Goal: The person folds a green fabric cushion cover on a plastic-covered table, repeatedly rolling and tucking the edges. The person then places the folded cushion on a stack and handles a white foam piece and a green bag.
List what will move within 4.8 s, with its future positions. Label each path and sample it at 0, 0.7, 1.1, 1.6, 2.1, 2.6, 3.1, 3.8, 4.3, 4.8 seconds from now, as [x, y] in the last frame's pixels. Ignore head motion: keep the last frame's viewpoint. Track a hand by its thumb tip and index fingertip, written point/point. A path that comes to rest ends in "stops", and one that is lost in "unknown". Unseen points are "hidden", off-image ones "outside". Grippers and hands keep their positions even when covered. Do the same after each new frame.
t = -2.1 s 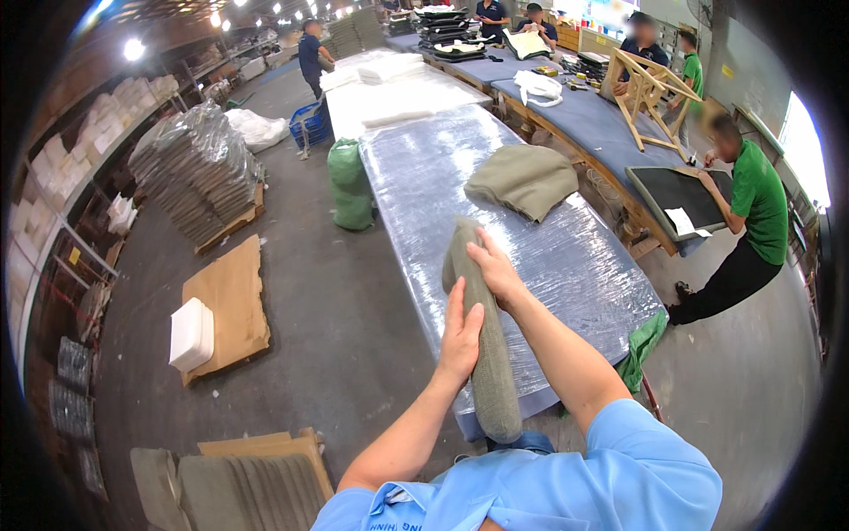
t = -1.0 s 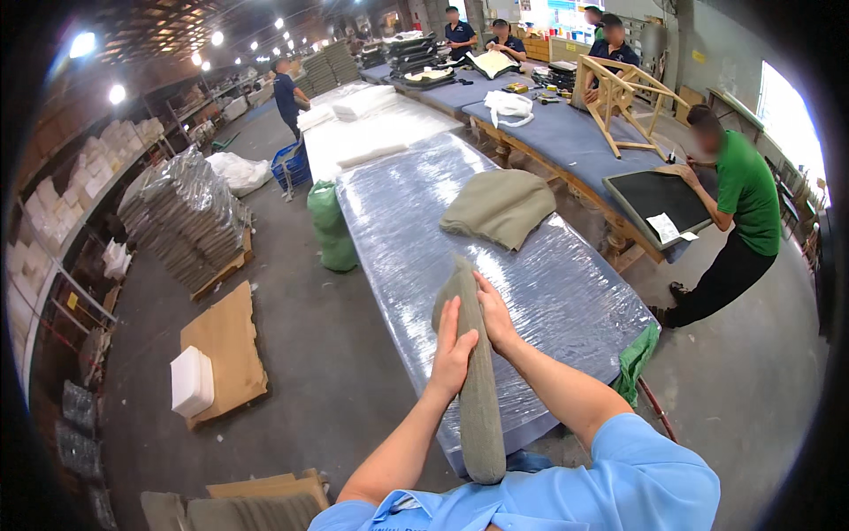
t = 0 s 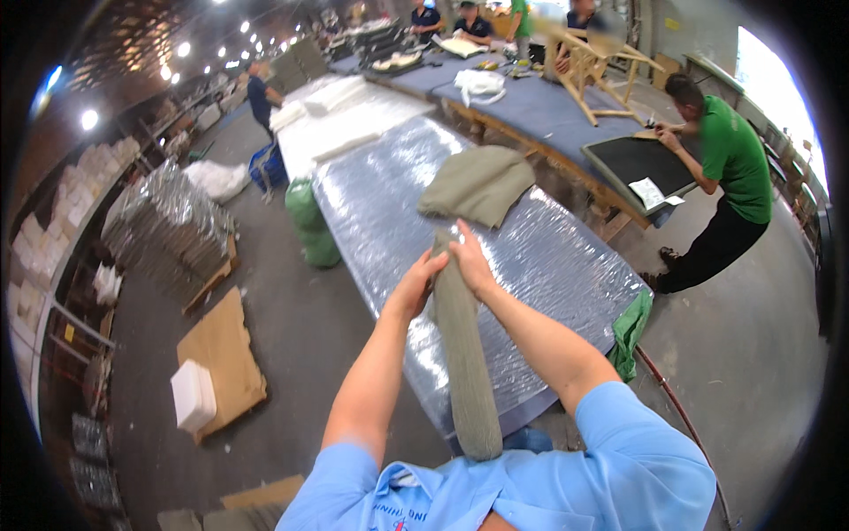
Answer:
olive green covered cushion: [463, 348] [451, 343] [453, 342] [447, 341] [453, 340] [451, 340] [456, 339] [448, 345] stops
left hand: [442, 251]/[446, 243] [422, 230]/[443, 243] [427, 234]/[444, 238] [417, 243]/[424, 248] [421, 246]/[427, 246] [421, 243]/[429, 244] [428, 245]/[432, 251] [426, 237]/[437, 248] [425, 236]/[442, 250] [428, 228]/[441, 253]
right hand: [452, 239]/[459, 221] [442, 227]/[450, 236] [442, 228]/[452, 241] [434, 230]/[448, 241] [451, 224]/[455, 235] [455, 229]/[454, 238] [453, 233]/[455, 245] [442, 223]/[448, 245] [441, 218]/[446, 237] [439, 219]/[442, 239]

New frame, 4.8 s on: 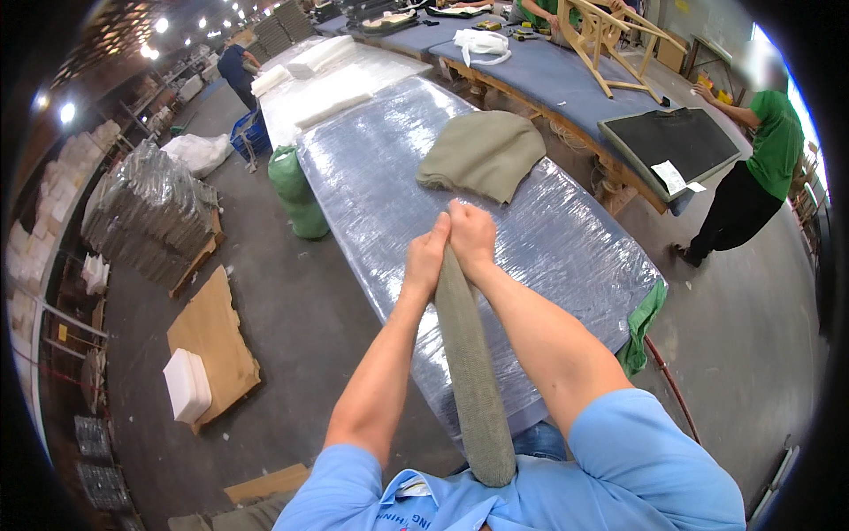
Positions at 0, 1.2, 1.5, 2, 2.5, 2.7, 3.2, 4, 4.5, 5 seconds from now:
olive green covered cushion: [468, 356] [450, 339] [448, 340] [454, 346] [457, 346] [455, 346] [459, 341] [465, 333] [478, 345] [482, 349]
left hand: [442, 213]/[456, 242] [443, 241]/[445, 228] [440, 238]/[447, 220] [445, 229]/[448, 232] [444, 230]/[448, 234] [444, 227]/[451, 231] [441, 224]/[453, 229] [436, 211]/[451, 227] [456, 211]/[464, 235] [433, 210]/[455, 230]
right hand: [455, 200]/[456, 222] [450, 185]/[446, 212] [460, 182]/[456, 205] [449, 246]/[444, 243] [454, 237]/[444, 241] [451, 233]/[443, 237] [456, 221]/[452, 234] [461, 205]/[461, 230] [476, 205]/[471, 229] [471, 206]/[465, 228]

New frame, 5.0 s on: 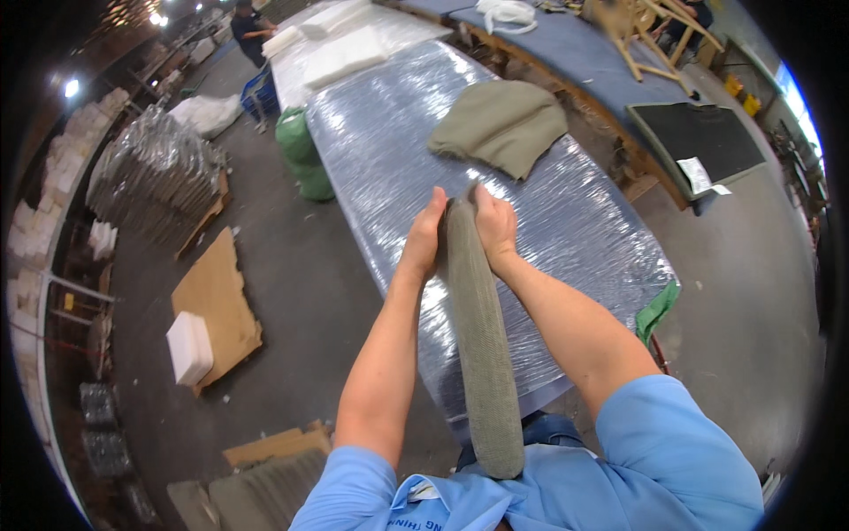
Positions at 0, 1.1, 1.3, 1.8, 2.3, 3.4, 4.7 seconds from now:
olive green covered cushion: [482, 339] [452, 340] [454, 339] [455, 336] [459, 331] [464, 332] [471, 321]
left hand: [438, 187]/[462, 209] [398, 216]/[418, 213] [395, 224]/[405, 212] [405, 202]/[410, 205] [414, 211]/[426, 212] [438, 190]/[435, 203] [436, 185]/[443, 194]
right hand: [480, 184]/[473, 207] [433, 193]/[433, 219] [439, 195]/[437, 219] [431, 198]/[440, 226] [431, 184]/[441, 206] [435, 184]/[437, 206] [457, 181]/[453, 168]

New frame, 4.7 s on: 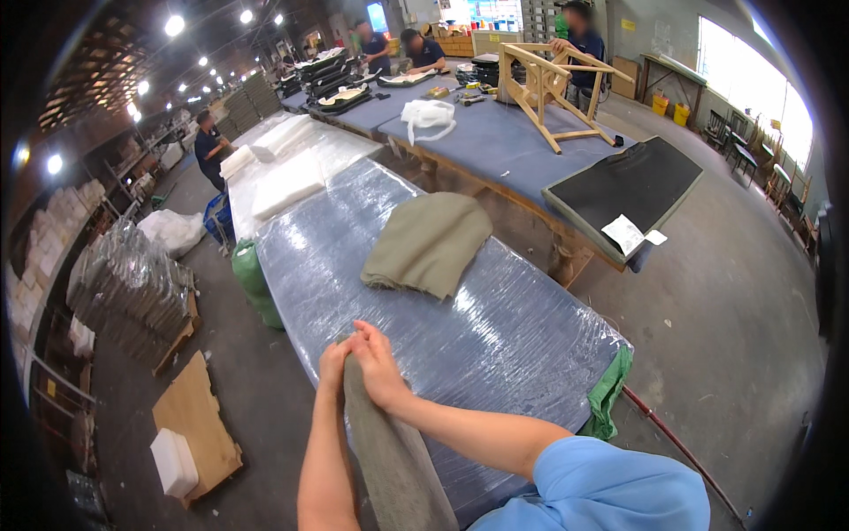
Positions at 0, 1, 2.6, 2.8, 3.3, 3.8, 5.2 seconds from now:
olive green covered cushion: [391, 451] [378, 456] [367, 459] [369, 460] [374, 465] [377, 463] [377, 459]
left hand: [342, 336]/[352, 341] [370, 420]/[340, 389] [317, 395]/[320, 376] [325, 391]/[319, 372] [331, 416]/[328, 392] [346, 451]/[340, 419] [384, 484]/[350, 449]
right hand: [347, 341]/[349, 324] [368, 361]/[360, 348] [341, 371]/[346, 344] [346, 372]/[348, 344] [359, 395]/[364, 368] [379, 418]/[377, 388] [379, 420]/[364, 398]

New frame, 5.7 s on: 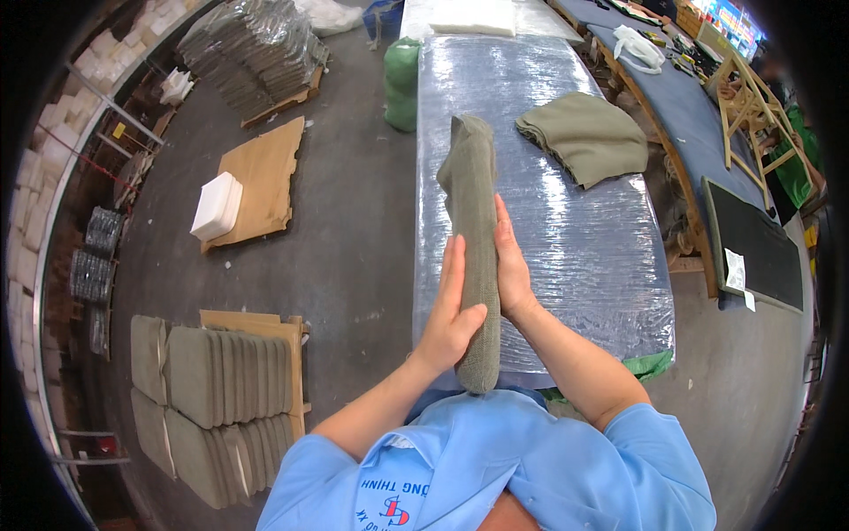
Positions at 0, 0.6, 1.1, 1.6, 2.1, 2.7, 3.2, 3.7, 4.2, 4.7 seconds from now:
olive green covered cushion: [478, 255] [478, 255] [474, 253] [470, 252] [469, 239] [458, 228] [466, 223] [472, 232] [469, 236] [463, 235]
left hand: [479, 309]/[458, 240] [489, 371]/[470, 300] [456, 332]/[468, 277] [461, 331]/[452, 274] [463, 278]/[451, 233] [458, 237]/[435, 199] [457, 198]/[443, 163] [456, 156]/[446, 138] [452, 139]/[445, 130] [450, 91]/[455, 97]
right hand: [506, 219]/[495, 199] [512, 266]/[501, 241] [508, 277]/[496, 251] [495, 292]/[493, 255] [505, 240]/[489, 219] [484, 212]/[475, 184] [485, 176]/[476, 159] [499, 144]/[477, 138] [485, 132]/[473, 123] [466, 92]/[457, 91]

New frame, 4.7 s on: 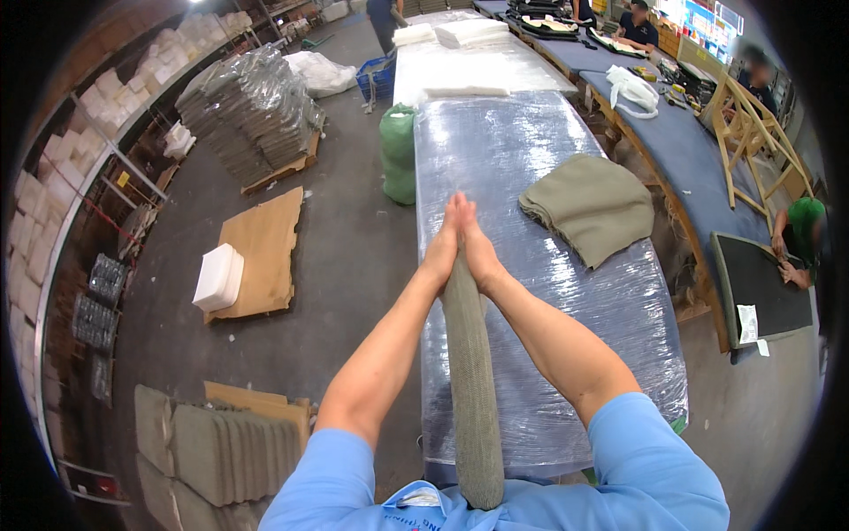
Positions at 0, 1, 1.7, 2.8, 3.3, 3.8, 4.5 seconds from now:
olive green covered cushion: [470, 361] [465, 362] [463, 363] [464, 424] [503, 489] [462, 518] outside
left hand: [448, 202]/[453, 199] [453, 217]/[451, 200] [429, 219]/[437, 214] [389, 328]/[388, 295] [414, 476]/[403, 427] [388, 525]/[373, 489] [420, 498]/[423, 497]
right hand: [466, 201]/[455, 191] [474, 217]/[471, 199] [483, 237]/[474, 249] [405, 293]/[403, 307] [409, 394]/[413, 391] [374, 468]/[388, 472] [372, 473]/[380, 465]

